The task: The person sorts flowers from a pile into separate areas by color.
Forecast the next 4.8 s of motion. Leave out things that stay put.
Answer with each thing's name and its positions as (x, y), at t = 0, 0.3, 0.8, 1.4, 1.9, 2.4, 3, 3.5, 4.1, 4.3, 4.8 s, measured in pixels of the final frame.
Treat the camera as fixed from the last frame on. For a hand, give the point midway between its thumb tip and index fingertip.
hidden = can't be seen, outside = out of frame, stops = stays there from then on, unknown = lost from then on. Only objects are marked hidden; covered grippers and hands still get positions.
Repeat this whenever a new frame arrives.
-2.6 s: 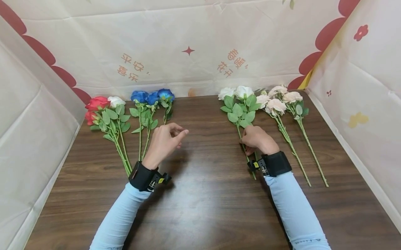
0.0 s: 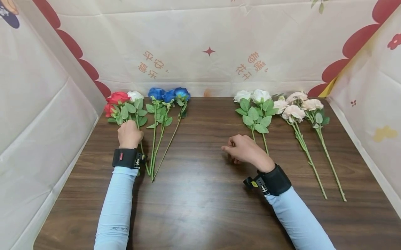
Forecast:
white rose: (137, 119) (139, 118) (138, 111) (140, 106) (172, 111) (196, 113) (200, 112) (210, 115) (231, 120) (231, 123) (230, 124)
left hand: (144, 133) (145, 132) (143, 128) (151, 120) (180, 124) (204, 130) (209, 132) (207, 128) (206, 130) stops
right hand: (232, 150) (233, 150) (233, 151) (233, 150) (227, 151) (206, 151) (207, 156) (217, 151) (241, 150) stops

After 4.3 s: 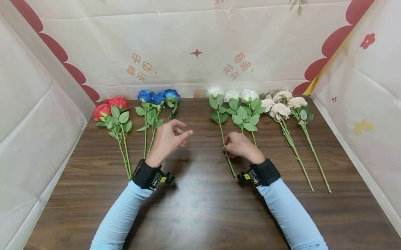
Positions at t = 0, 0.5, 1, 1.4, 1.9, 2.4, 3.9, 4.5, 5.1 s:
blue rose with dark leaves: (171, 116) (171, 116) (171, 116) (171, 116) (171, 116) (173, 119) (159, 105) (187, 113) (194, 110)
left hand: (196, 130) (196, 131) (196, 132) (187, 132) (171, 137) (167, 142) (162, 129) (191, 139) (203, 137)
right hand: (230, 148) (229, 147) (230, 145) (226, 144) (221, 148) (218, 149) (219, 147) (208, 154) (202, 155)

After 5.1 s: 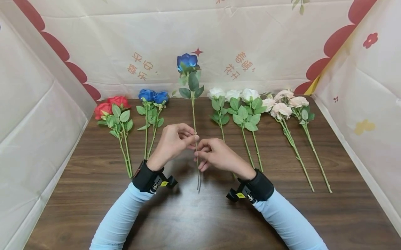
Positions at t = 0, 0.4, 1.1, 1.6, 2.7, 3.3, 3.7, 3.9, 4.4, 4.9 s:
blue rose with dark leaves: (194, 110) (191, 108) (199, 117) (199, 121) stops
left hand: (203, 137) (203, 136) (196, 126) (188, 124) (179, 119) (179, 119) (172, 117) (166, 119) (157, 138) (155, 139)
right hand: (202, 155) (202, 154) (210, 150) (212, 151) (216, 151) (216, 148) (215, 143) stops

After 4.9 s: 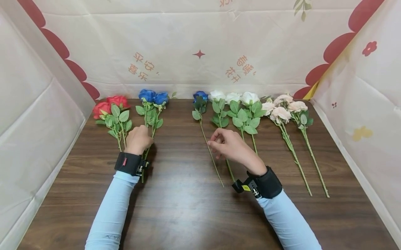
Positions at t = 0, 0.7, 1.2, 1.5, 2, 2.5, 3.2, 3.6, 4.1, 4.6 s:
blue rose with light green leaves: (155, 124) (155, 121) (150, 110) (155, 114) (187, 123) (193, 121) (194, 120) (193, 121) (187, 126) (190, 128)
left hand: (155, 140) (158, 138) (155, 134) (161, 135) (187, 142) (199, 140) (201, 140) (184, 130) (176, 126) (178, 127)
right hand: (216, 143) (216, 144) (216, 143) (217, 143) (211, 148) (198, 157) (200, 160) (202, 157) (201, 154) (201, 144)

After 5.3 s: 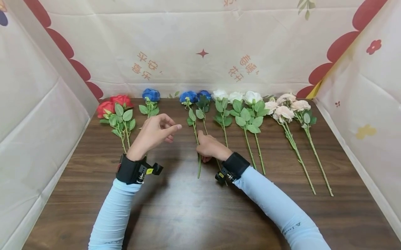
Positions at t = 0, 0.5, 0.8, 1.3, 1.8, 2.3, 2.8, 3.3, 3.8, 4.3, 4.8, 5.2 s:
blue rose with light green leaves: (149, 112) (149, 112) (149, 112) (149, 112) (149, 112) (154, 121) (149, 114) (146, 108) (174, 115) (197, 115) (201, 109) (201, 108)
left hand: (184, 127) (184, 127) (184, 127) (167, 126) (155, 139) (152, 139) (149, 133) (150, 126) (173, 132) (198, 136) (205, 134) (205, 134)
right hand: (204, 140) (204, 141) (210, 140) (220, 145) (222, 144) (221, 145) (221, 144) (222, 143) (221, 144) (211, 148) (203, 155) (203, 155)

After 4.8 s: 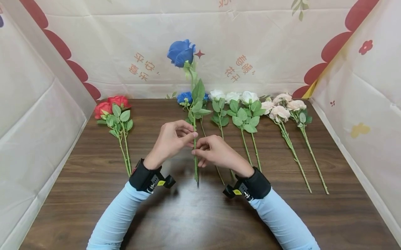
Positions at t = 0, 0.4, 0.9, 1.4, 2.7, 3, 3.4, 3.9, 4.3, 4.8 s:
blue rose with light green leaves: (194, 108) (195, 107) (192, 113) (172, 119) (172, 123) stops
left hand: (201, 134) (202, 134) (185, 120) (174, 115) (172, 114) (172, 115) (176, 120) (178, 122) (147, 119) (130, 136)
right hand: (200, 154) (200, 154) (196, 155) (185, 152) (180, 148) (182, 149) (190, 144) (208, 144) stops

